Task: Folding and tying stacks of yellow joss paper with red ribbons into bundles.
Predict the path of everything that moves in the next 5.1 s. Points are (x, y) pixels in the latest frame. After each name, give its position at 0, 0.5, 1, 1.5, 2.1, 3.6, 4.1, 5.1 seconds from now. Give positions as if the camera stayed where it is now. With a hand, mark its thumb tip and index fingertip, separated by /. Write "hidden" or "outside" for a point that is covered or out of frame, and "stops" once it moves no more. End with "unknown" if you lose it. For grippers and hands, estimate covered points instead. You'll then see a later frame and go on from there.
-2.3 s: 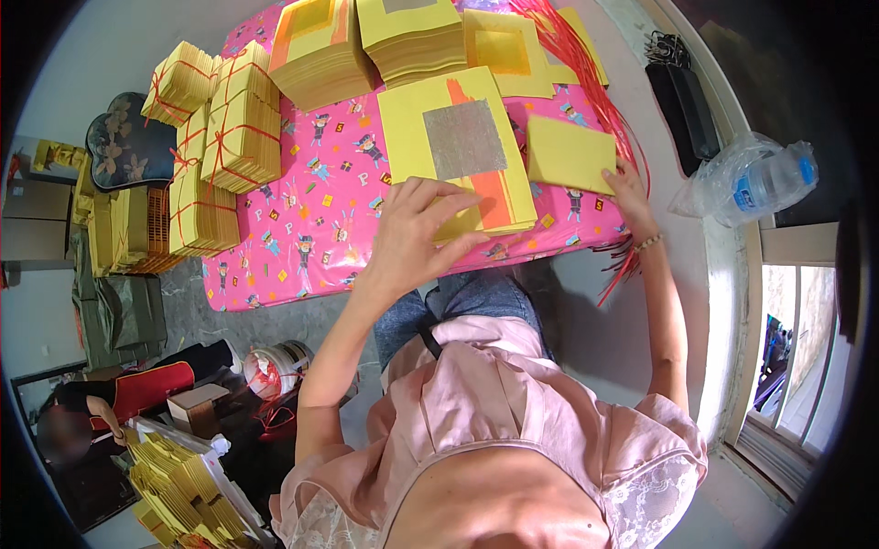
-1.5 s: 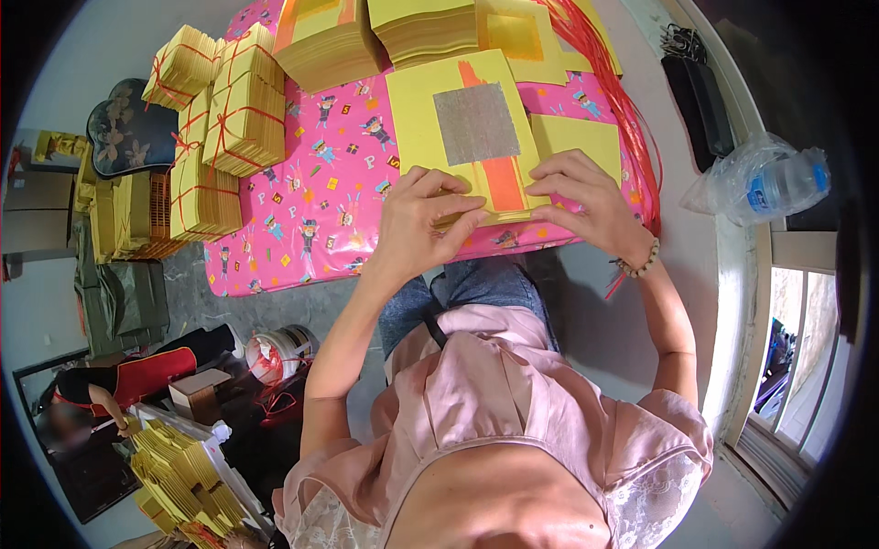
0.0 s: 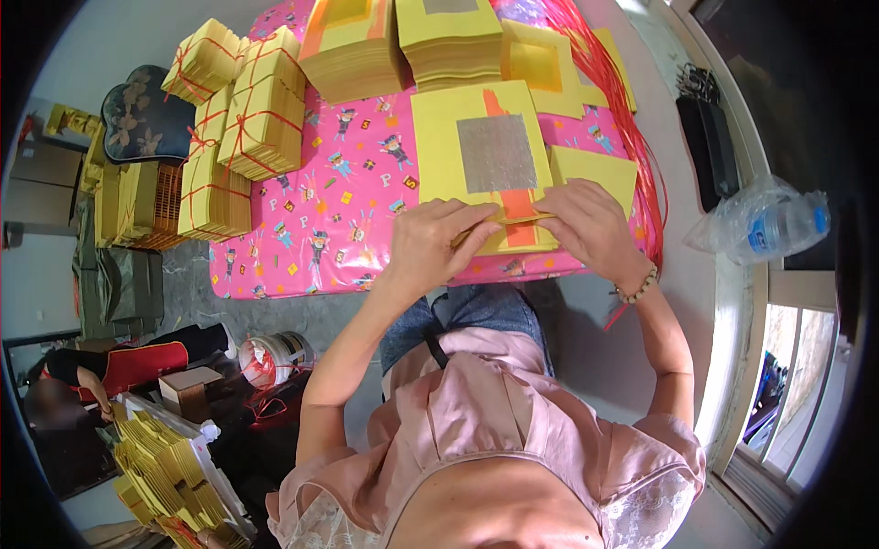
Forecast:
yellow joss paper sheaf: (481, 154) (473, 112) (480, 115) (480, 115) (469, 114) (483, 101) (606, 149) (587, 183)
left hand: (494, 228)/(492, 210) (516, 199)/(520, 140) (507, 180)/(504, 118) (508, 180)/(502, 123) (509, 185)/(500, 131) (454, 130)/(472, 95) (572, 224)/(611, 196) (593, 263)/(580, 210)
right hand: (544, 227)/(543, 202) (511, 90)/(515, 84) (473, 80)/(472, 78) (468, 87)/(468, 86) (492, 98)/(477, 74) (516, 126)/(519, 97) (642, 165)/(627, 143) (615, 192)/(621, 178)

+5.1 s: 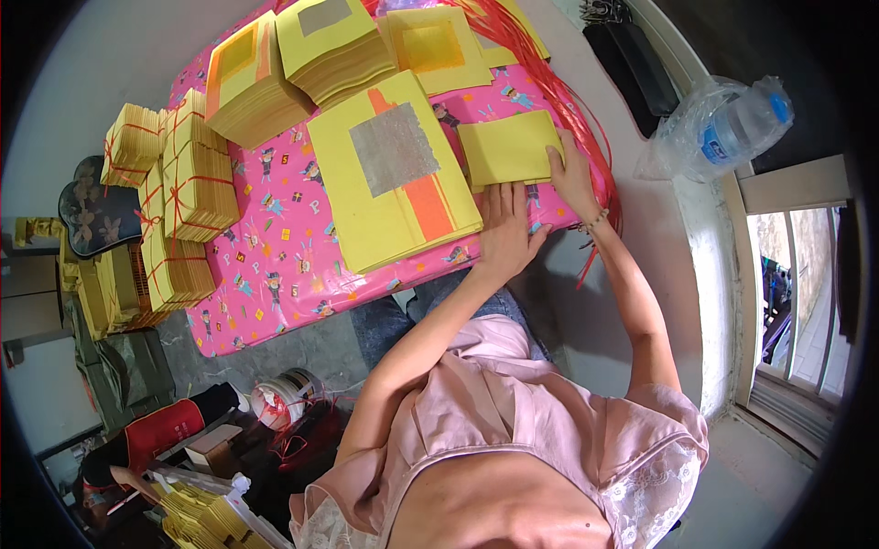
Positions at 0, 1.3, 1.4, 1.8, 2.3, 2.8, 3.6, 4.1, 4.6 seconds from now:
yellow joss paper sheaf: (511, 148) (504, 152) (505, 152) (470, 157) stops
yellow joss paper sheaf: (394, 172) (394, 172) (394, 172) (394, 172) (394, 172) (388, 172) (382, 166) (387, 133) (381, 117)
left hand: (547, 226)/(517, 177) (545, 230)/(522, 181) (545, 233)/(522, 183) (478, 293)/(473, 269) (400, 260)/(382, 237) (394, 254)/(386, 241) (386, 247)/(378, 235) (418, 227)/(402, 184) (426, 170)/(391, 119)
right hand: (550, 147)/(553, 131) (553, 151)/(558, 139) (554, 151)/(558, 138) (544, 146)/(537, 133) (487, 221)/(468, 188) (482, 214)/(476, 202) (472, 197)/(470, 187) (429, 90)/(438, 93) (401, 60)/(417, 61)

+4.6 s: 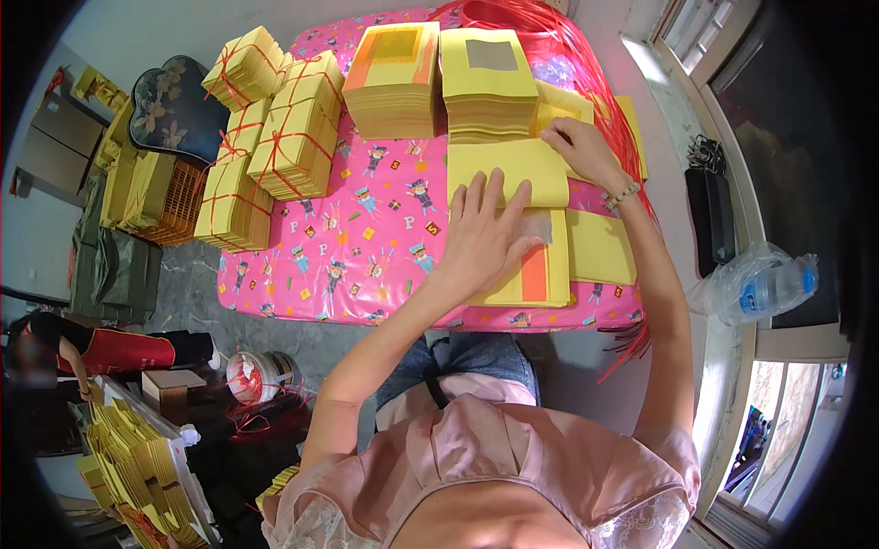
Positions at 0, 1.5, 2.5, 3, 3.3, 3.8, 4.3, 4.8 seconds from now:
yellow joss paper sheaf: (508, 173) (505, 178) (504, 178) (504, 177) (504, 174) (517, 167) (586, 214) (651, 226)
left hand: (535, 238)/(526, 182) (544, 249)/(521, 191) (538, 256)/(517, 195) unknown
right hand: (543, 133)/(552, 138) (504, 149)/(501, 144) (540, 206)/(539, 201) (538, 212)/(537, 203) (535, 215)/(535, 193) (550, 197)/(557, 179) (605, 238)/(601, 211) (664, 248)/(658, 236)

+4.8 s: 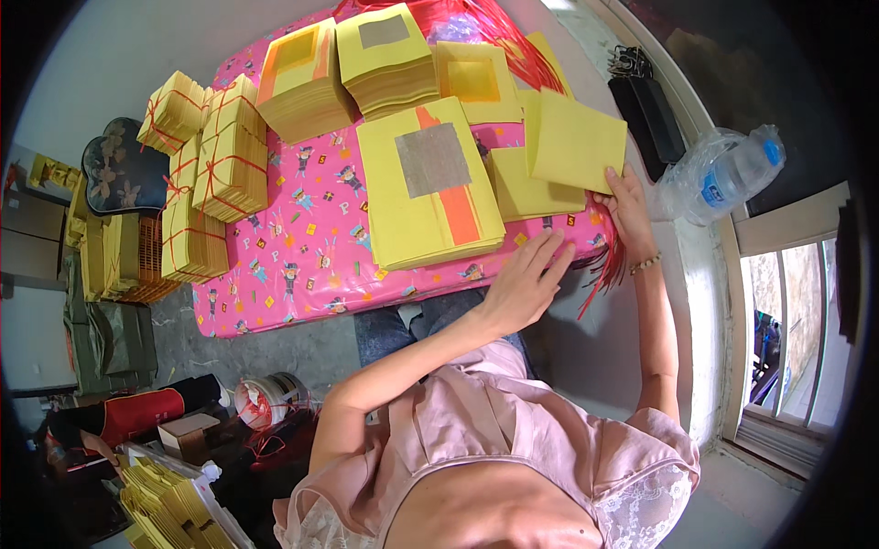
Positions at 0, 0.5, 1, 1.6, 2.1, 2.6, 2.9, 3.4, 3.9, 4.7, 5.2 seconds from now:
yellow joss paper sheaf: (577, 143) (539, 178) (539, 182) (534, 178) (514, 173) stops
left hand: (554, 286)/(574, 248) (554, 267)/(536, 219) (558, 275)/(547, 222) (556, 256)/(537, 210) (557, 255)/(537, 210) (519, 310)/(525, 282) (424, 272)/(389, 243) (415, 263)/(387, 238) (418, 267)/(390, 241) (424, 267)/(401, 238) (427, 262)/(416, 241)
right hand: (608, 166)/(600, 157) (569, 189)/(570, 181) (568, 193)/(573, 179) (574, 190)/(588, 164) (552, 207)/(552, 175) (549, 199)/(541, 170) (533, 228)/(523, 200) (522, 240)/(513, 209) (528, 211)/(519, 183) (468, 100)/(459, 95) (490, 226)/(482, 199)

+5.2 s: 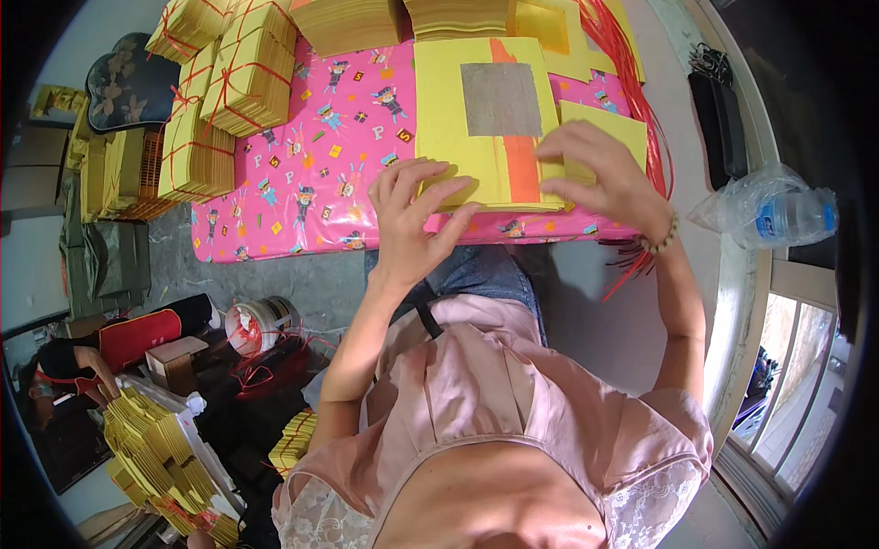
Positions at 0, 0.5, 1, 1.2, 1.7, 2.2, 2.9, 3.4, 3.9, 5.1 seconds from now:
yellow joss paper sheaf: (488, 122) (490, 123) (486, 120) (487, 119) (488, 118) (487, 119) (485, 99) (486, 71) stops
left hand: (471, 209)/(464, 183) (469, 209)/(463, 187) (466, 202)/(462, 186) (468, 203)/(464, 187) (468, 203)/(461, 187) (466, 202)/(461, 188) (480, 174)/(464, 156) (516, 153)/(521, 88) (517, 139)/(508, 74) (524, 149)/(506, 86)
right hand: (550, 185)/(547, 153) (551, 207)/(550, 175) (553, 189)/(554, 180) (551, 185)/(551, 179) (551, 182)/(552, 180) (551, 182)/(548, 178) (544, 163)/(539, 136) (518, 47)/(511, 36) (490, 35)/(487, 33) (511, 58)/(505, 41)

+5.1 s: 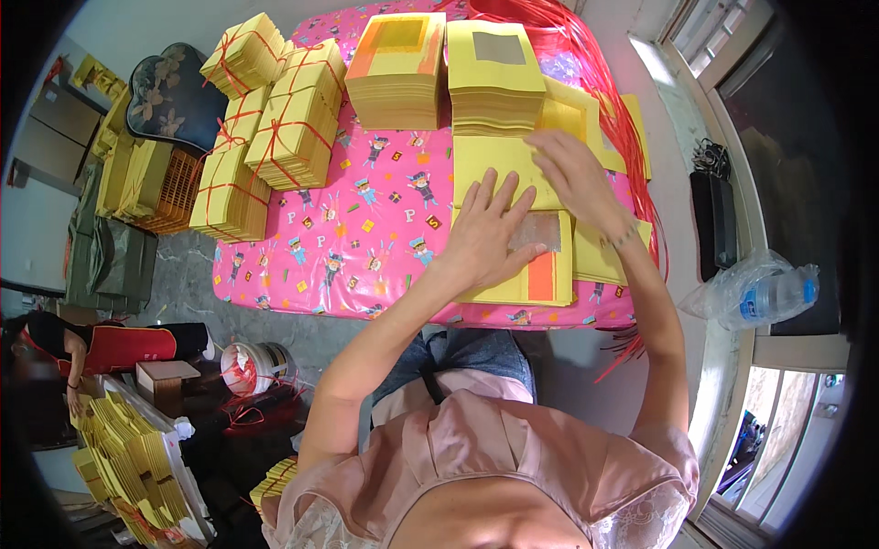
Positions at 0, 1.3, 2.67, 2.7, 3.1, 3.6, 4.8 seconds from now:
yellow joss paper sheaf: (508, 172) (512, 169) (599, 240) (599, 241) (594, 243) (598, 244) (606, 249)
left hand: (539, 249)/(529, 189) (512, 221)/(511, 174) (589, 319)/(590, 274) (589, 320)/(589, 275) (585, 325)/(591, 280) (592, 318)/(592, 271) (468, 306)/(461, 286)
right hand: (538, 164)/(534, 146) (546, 207)/(544, 186) (630, 255)/(631, 241) (627, 255)/(629, 241) (626, 255)/(636, 238) (627, 256)/(637, 240) (561, 286)/(560, 250)

